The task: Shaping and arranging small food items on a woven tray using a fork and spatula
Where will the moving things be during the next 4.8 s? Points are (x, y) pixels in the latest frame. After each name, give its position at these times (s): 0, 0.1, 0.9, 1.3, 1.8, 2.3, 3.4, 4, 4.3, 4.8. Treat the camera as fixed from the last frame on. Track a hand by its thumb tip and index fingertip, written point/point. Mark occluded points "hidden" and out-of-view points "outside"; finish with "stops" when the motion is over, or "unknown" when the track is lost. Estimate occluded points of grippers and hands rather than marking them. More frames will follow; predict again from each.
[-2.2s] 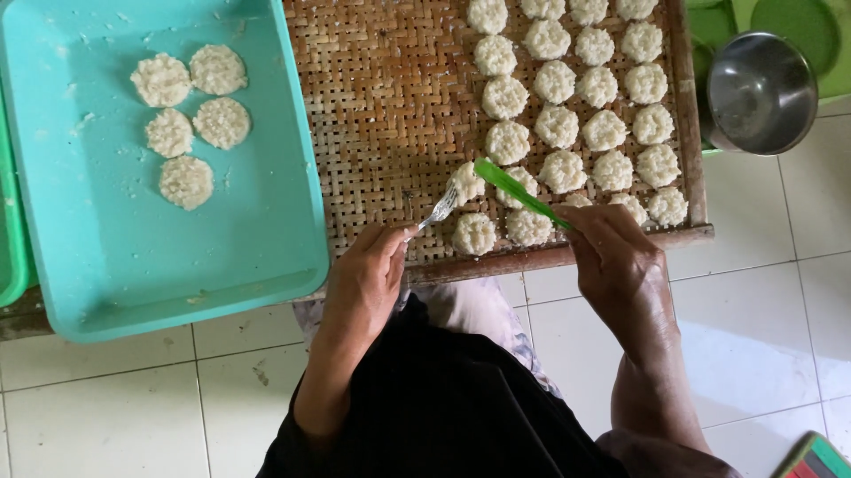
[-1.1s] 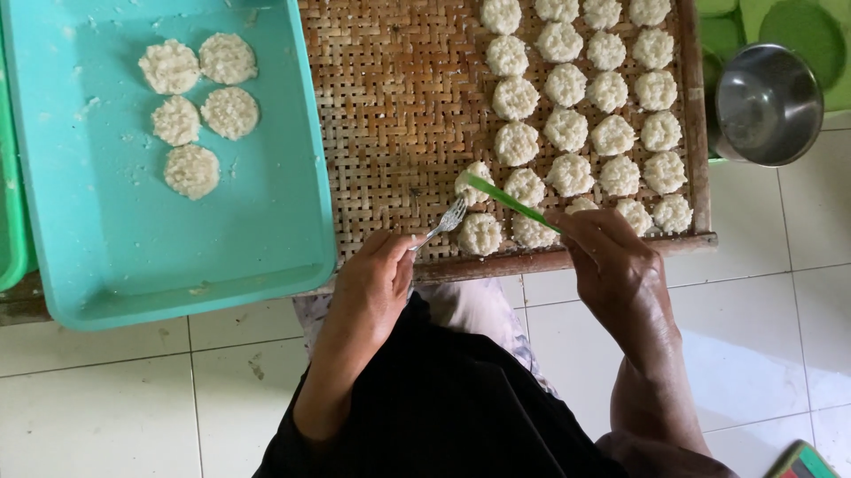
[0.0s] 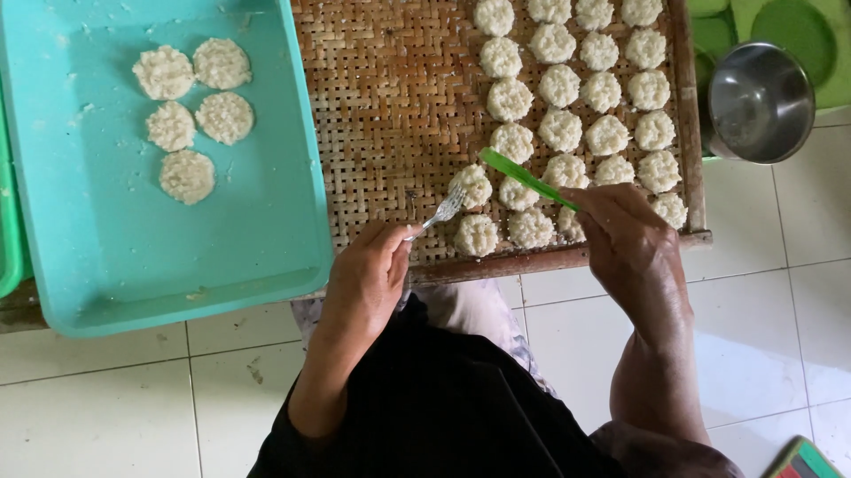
silver metal fork: (427, 223) (418, 225) (429, 225) (410, 219) (396, 220) (418, 225) (448, 214) (446, 216) (436, 207) (422, 210)
green plastic spatula: (529, 179) (525, 183) (516, 195) (528, 188) (503, 203) (509, 205) (526, 193) (525, 189) (532, 187) (533, 174)
left hand: (407, 243)/(419, 228) (398, 246)/(411, 231) (409, 244)/(421, 229) (394, 250)/(400, 225) (381, 250)/(387, 224) (401, 251)/(408, 230) (434, 234)/(446, 216) (426, 236)/(438, 218) (418, 224)/(430, 206) (405, 234)/(414, 212)
right hand: (579, 210)/(560, 192) (571, 211)/(555, 194) (559, 220)/(547, 207) (581, 218)/(566, 195) (559, 229)/(537, 205) (568, 225)/(553, 212) (573, 215)/(561, 202) (576, 212)/(558, 195) (583, 210)/(565, 194) (591, 197)/(571, 184)

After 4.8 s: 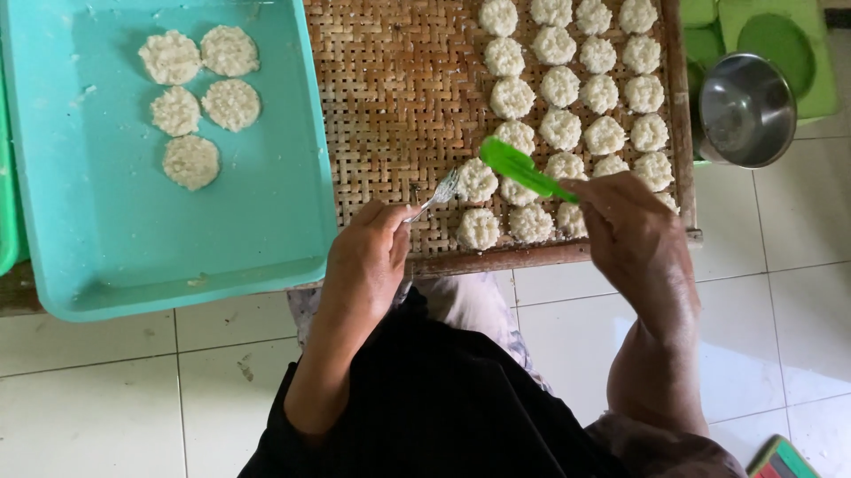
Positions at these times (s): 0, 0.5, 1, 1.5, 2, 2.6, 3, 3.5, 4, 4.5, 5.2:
silver metal fork: (420, 210) (411, 215) (415, 214) (405, 212) (396, 214) (392, 214) (394, 213) (391, 214) (389, 216) (404, 219) (429, 218)
green plastic spatula: (529, 175) (513, 173) (532, 174) (528, 162) (501, 155) (514, 160) (516, 160) (496, 185) (494, 190) (499, 199) (507, 192)
left hand: (403, 233)/(413, 212) (396, 239)/(404, 219) (398, 238)/(405, 219) (388, 236)/(396, 217) (381, 239)/(387, 220) (376, 241)/(382, 219) (377, 241)/(383, 221) (376, 238)/(387, 223) (375, 244)/(381, 224) (386, 246)/(395, 223) (409, 242)/(419, 223)
right hand: (584, 197)/(566, 184) (565, 188)/(548, 184) (586, 197)/(570, 179) (586, 177)/(565, 163) (558, 160)/(543, 156) (561, 179)/(551, 177) (571, 185)/(559, 175) (533, 195)/(523, 190) (541, 202)/(534, 200) (552, 205)/(535, 199) (564, 213)/(546, 199)

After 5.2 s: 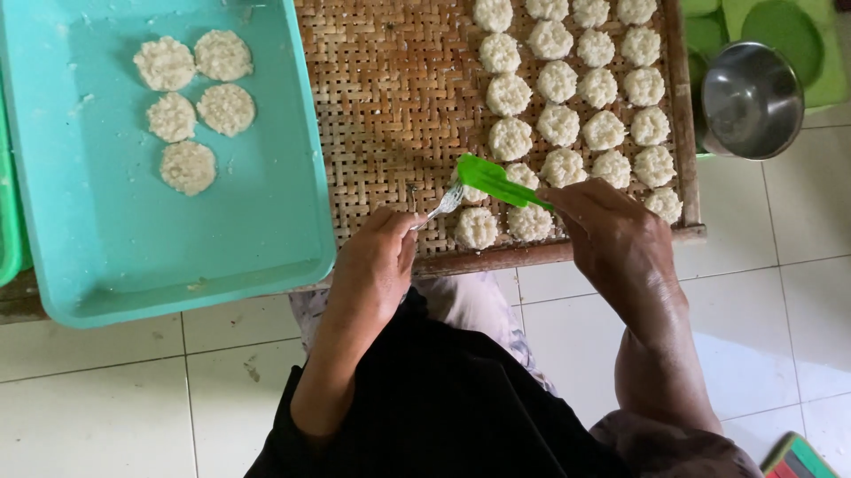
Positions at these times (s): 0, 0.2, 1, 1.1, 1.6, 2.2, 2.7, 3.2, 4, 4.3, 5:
silver metal fork: (429, 216) (425, 211) (415, 216) (412, 217) (411, 213) (430, 214) (414, 208) (388, 210) (379, 218) (378, 217) (383, 209)
green plastic spatula: (507, 189) (529, 180) (532, 187) (525, 190) (512, 183) (537, 177) (532, 179) (508, 148) (480, 158) (486, 165) (495, 181)
left hand: (410, 240)/(420, 221) (406, 235)/(415, 214) (395, 240)/(405, 218) (393, 241)/(401, 220) (392, 240)/(400, 219) (412, 236)/(421, 218) (395, 236)/(403, 214) (374, 235)/(378, 214) (366, 244)/(369, 220) (365, 242)/(366, 222) (368, 239)/(372, 216)
right hand: (564, 209)/(546, 195) (586, 201)/(568, 187) (589, 201)/(568, 194) (575, 208)/(560, 195) (570, 199)/(549, 192) (593, 199)/(572, 185) (580, 195)/(563, 184) (564, 147)/(547, 147) (530, 177)/(506, 169) (544, 180)/(518, 178) (548, 183)/(537, 175)

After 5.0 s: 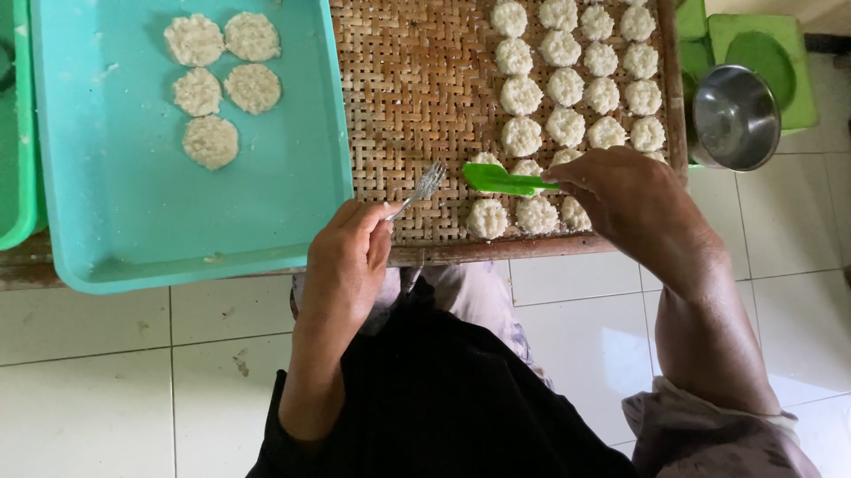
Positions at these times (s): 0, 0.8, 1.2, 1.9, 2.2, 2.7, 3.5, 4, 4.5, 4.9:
silver metal fork: (406, 203) (414, 203) (327, 209) (136, 247) (132, 250) (146, 245) (156, 236) (147, 241) (83, 270) (81, 278)
green plastic spatula: (513, 183) (533, 177) (532, 155) (320, 124) (268, 106) (220, 108) (171, 129) (143, 145) (130, 125) outside
round white rice cake: (210, 141) (210, 141) (210, 141) (210, 141) (210, 141) (210, 141) (211, 158) (202, 168) (194, 162) (194, 162)
left hand: (389, 232)/(395, 209) (397, 229)/(403, 207) (314, 243)/(315, 215) (127, 286)/(139, 260) (137, 287)/(131, 262) (154, 282)/(149, 256) (170, 274)/(158, 250) (160, 279)/(152, 254) (108, 310)/(91, 285) (102, 318)/(92, 292)
right hand: (564, 187)/(553, 179) (604, 167)/(579, 169) (604, 160)/(584, 148) (367, 114)/(349, 102) (303, 73)/(293, 78) (231, 44)/(227, 63) (167, 63)/(164, 89) (190, 99)/(162, 124) (164, 68)/(156, 104) outside

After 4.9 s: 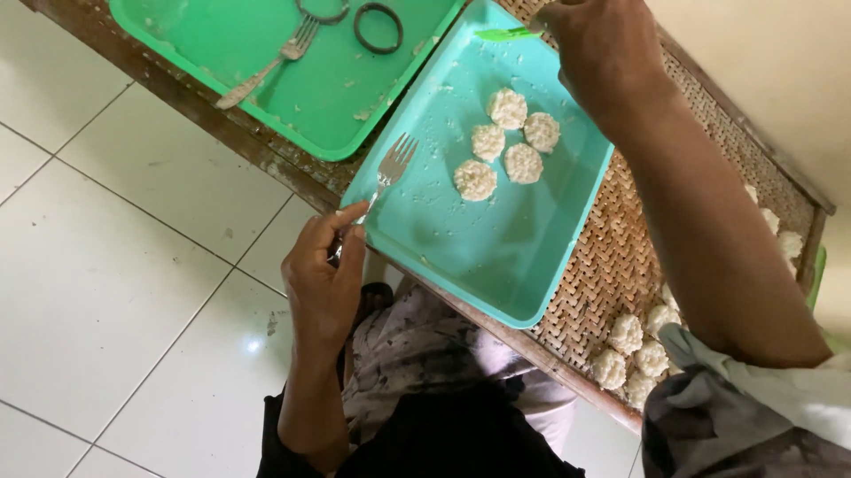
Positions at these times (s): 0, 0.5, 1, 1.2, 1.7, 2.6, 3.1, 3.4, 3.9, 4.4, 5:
silver metal fork: (374, 197) (379, 197) (379, 201) (375, 202) (383, 201) (426, 190) (428, 187) (413, 182) (599, 250) (628, 302) (613, 313)
green plastic spatula: (515, 33) (473, 90) (508, 166) (497, 141) (512, 170) (563, 197) (534, 189) (486, 185) (652, 289) (651, 339) (666, 353)
round white rice cake: (475, 179) (475, 179) (475, 179) (475, 179) (475, 179) (475, 179) (477, 178) (441, 166) (643, 246) (649, 298) (649, 306)
left hand: (360, 233)/(365, 210) (365, 232)/(370, 208) (363, 236)/(370, 211) (363, 235)/(368, 209) (368, 237)/(374, 212) (409, 213)/(419, 192) (417, 208)/(416, 189) (401, 203)/(404, 187) (567, 267)/(600, 245) (610, 304)/(625, 294) (585, 313)/(603, 308)
right hand: (565, 30)/(535, 14) (502, 109)/(483, 104) (564, 201)/(525, 184) (555, 183)/(526, 162) (575, 212)/(541, 192) (615, 203)/(595, 192) (581, 188)/(564, 177) (538, 202)/(519, 185) (699, 335)/(693, 308) (673, 382)/(672, 360) (688, 393)/(688, 377)

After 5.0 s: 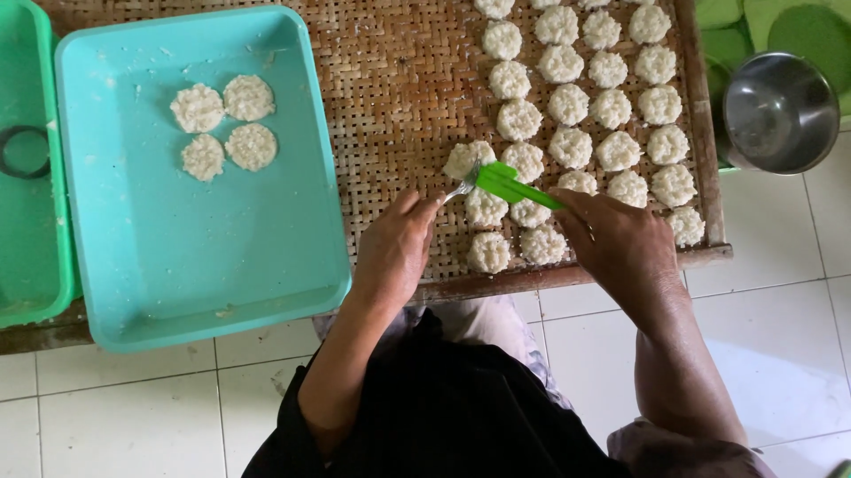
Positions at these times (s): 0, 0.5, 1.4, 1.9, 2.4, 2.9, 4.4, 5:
silver metal fork: (451, 195) (453, 199) (428, 187) (409, 202) (417, 202) stops
green plastic spatula: (520, 190) (525, 196) (520, 173) (510, 176) (508, 164) (492, 170) (507, 181) (536, 164)
left hand: (424, 220)/(438, 199) (430, 223)/(441, 200) (410, 208)/(419, 188) (389, 223)/(402, 204) (399, 221)/(409, 203) (403, 216)/(413, 198) (399, 228)/(407, 205) (399, 228)/(410, 203)
right hand: (563, 211)/(560, 192) (573, 224)/(567, 199) (578, 200)/(563, 186) (576, 195)/(557, 185) (575, 176)/(555, 169) (554, 176)/(542, 171) (567, 176)/(554, 180) (615, 174)/(595, 169)

